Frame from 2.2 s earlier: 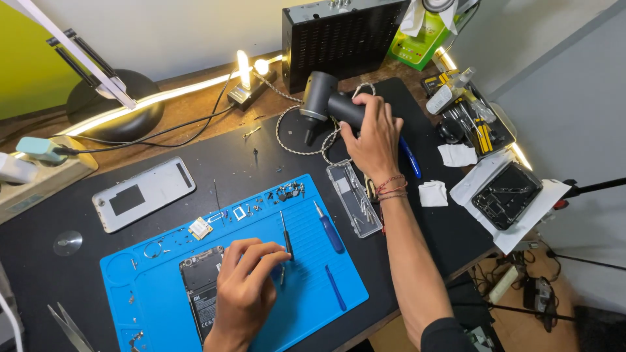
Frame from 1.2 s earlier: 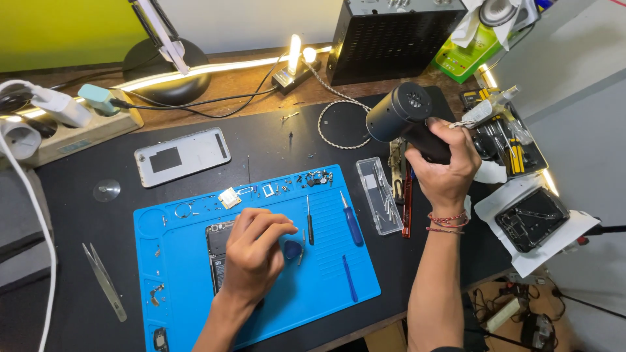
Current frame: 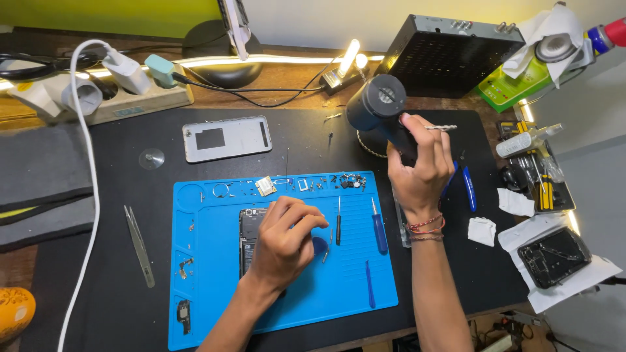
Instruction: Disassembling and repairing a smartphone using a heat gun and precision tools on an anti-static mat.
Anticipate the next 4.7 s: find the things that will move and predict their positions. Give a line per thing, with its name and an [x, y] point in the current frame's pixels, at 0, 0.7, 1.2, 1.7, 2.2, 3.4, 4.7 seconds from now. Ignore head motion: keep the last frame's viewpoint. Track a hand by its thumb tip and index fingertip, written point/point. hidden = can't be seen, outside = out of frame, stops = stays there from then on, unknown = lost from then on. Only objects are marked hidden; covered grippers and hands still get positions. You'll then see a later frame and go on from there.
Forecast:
dark grey heat gun: [384, 113] [274, 115] [288, 132] [239, 146] [285, 195] [245, 216] [250, 217]
left hand: [302, 226]/[321, 224] [196, 204]/[225, 217] [195, 205]/[221, 216] [170, 202]/[198, 207] [190, 215]/[216, 216] [209, 239]/[235, 234] [206, 243]/[235, 235]
right hand: [400, 134]/[407, 118] [292, 133]/[287, 112] [299, 148]/[299, 127] [255, 164]/[252, 138] [293, 214]/[302, 186] [258, 230]/[256, 212] [262, 229]/[261, 211]

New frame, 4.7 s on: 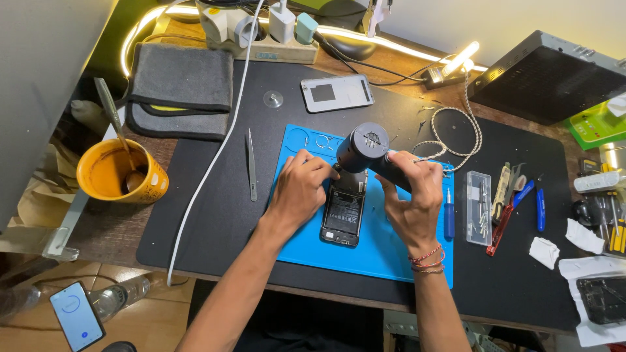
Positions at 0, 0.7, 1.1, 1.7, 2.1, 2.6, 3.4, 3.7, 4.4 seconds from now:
dark grey heat gun: [374, 156] [387, 177] [405, 164] [407, 177] [405, 175] [398, 213] [341, 214] [373, 206] [378, 187]
black smartphone body: [344, 207] [344, 207] [344, 207] [344, 207] [344, 207] [337, 207] [337, 205] [331, 209] [341, 212]
left hand: [310, 178]/[335, 178] [309, 170]/[325, 180] [311, 172]/[334, 172] [312, 174]/[333, 175] [311, 176]/[332, 179] [321, 178]/[335, 183] [290, 158]/[312, 164] [316, 172]/[332, 179] [314, 168]/[330, 175]
right hand: [376, 172]/[390, 152] [388, 195]/[406, 173] [403, 183]/[426, 161] [405, 196]/[429, 174] [403, 194]/[429, 172] [397, 229]/[422, 208] [344, 227]/[357, 210] [376, 220]/[392, 202] [380, 202]/[396, 187]

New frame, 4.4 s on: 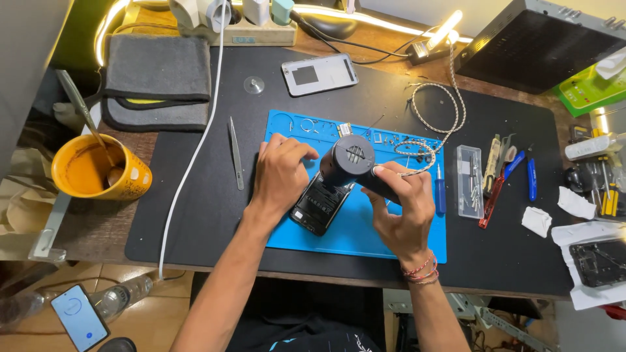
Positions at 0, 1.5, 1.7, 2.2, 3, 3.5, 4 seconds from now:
dark grey heat gun: [359, 169] [482, 102] [476, 100] stops
black smartphone body: [326, 197] [326, 197] [328, 195] [320, 197] [334, 186] stops
left hand: [297, 155]/[313, 161] [306, 166]/[322, 168] [318, 166]/[330, 164] [307, 159]/[322, 157] [317, 167]/[325, 148] [336, 150]/[330, 144] [339, 164]/[332, 145]
right hand: [363, 184]/[376, 167] [473, 126]/[497, 115] [448, 130]/[474, 105] [292, 241]/[316, 181] [341, 224]/[346, 149] [342, 218]/[347, 143] [344, 216]/[348, 144]

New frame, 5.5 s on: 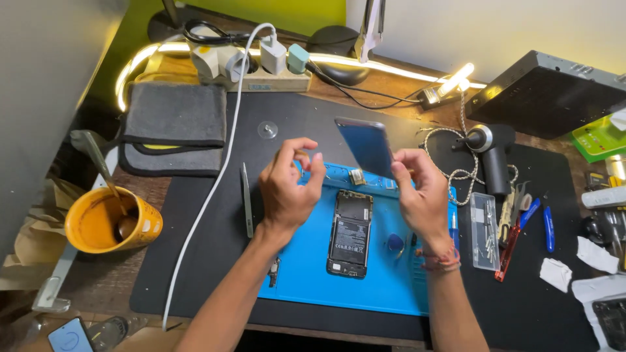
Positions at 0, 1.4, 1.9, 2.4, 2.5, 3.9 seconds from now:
black smartphone body: [350, 234] [350, 234] [352, 235] [354, 234] [355, 235] [319, 224]
silver phone back cover: [366, 147] [357, 232] [352, 233] [354, 232] [355, 234] [309, 227]
left hand: [316, 157]/[314, 148] [350, 226]/[339, 217] [354, 207]/[340, 188] [360, 208]/[343, 192] [361, 202]/[348, 192] [306, 160]/[329, 192]
right hand: [395, 161]/[392, 160] [360, 285]/[367, 222] [351, 285]/[367, 236] [345, 289]/[366, 242] [345, 288]/[369, 245] outside

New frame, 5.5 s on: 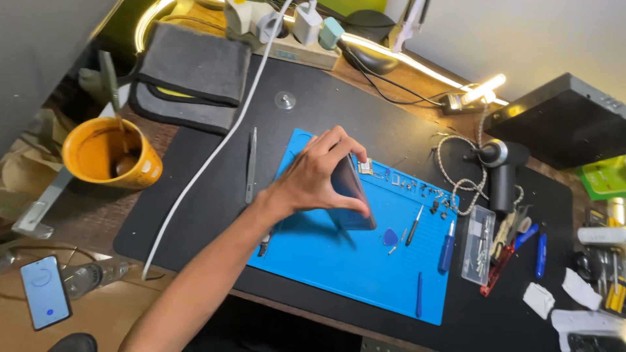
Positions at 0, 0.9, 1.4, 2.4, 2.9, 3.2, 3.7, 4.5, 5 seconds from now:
black smartphone body: [349, 191] [387, 186] [411, 178] [381, 214] [410, 206] [399, 200] [399, 206] [410, 197] [407, 192]
silver phone back cover: [352, 191] [386, 192] [411, 179] [381, 213] [413, 205] [400, 196] [399, 204] [411, 192] [408, 191]
left hand: [372, 209]/[358, 161] [368, 179]/[374, 168] [382, 184]/[378, 177] [382, 185]/[372, 194] [396, 202]/[382, 203] [391, 191]/[379, 194] [393, 197]/[378, 196] [387, 183]/[384, 189] [388, 184]/[392, 171]
right hand: outside [412, 194]/[411, 190] [427, 193]/[431, 191] [358, 228]/[374, 202] [393, 209]/[400, 198] [402, 208]/[423, 187] [392, 207]/[398, 200] [436, 206]/[434, 201] [442, 198]/[432, 193]

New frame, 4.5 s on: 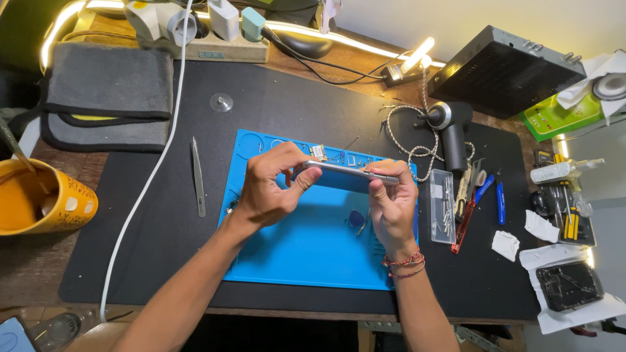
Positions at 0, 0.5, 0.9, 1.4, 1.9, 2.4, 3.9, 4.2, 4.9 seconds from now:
black smartphone body: [349, 175] [349, 171] [341, 173] [347, 167] [340, 168] [350, 180] [335, 150] [342, 147] [504, 294]
silver phone back cover: [349, 170] [349, 170] [341, 172] [348, 163] [340, 165] [351, 172] [335, 148] [343, 145] [504, 293]
left hand: [320, 166]/[319, 173] [322, 166]/[325, 152] [309, 152]/[307, 133] [319, 165]/[319, 145] [311, 154]/[311, 147] [328, 178]/[320, 175] [328, 162]/[319, 155] [324, 158]/[319, 156] [498, 312]/[491, 292]
right hand: [378, 178]/[376, 173] [386, 168]/[378, 166] [376, 173]/[373, 158] [382, 197]/[365, 152] [364, 183]/[355, 166] [378, 175]/[375, 169] [370, 167]/[377, 153] [372, 172]/[384, 148] [521, 288]/[542, 279]

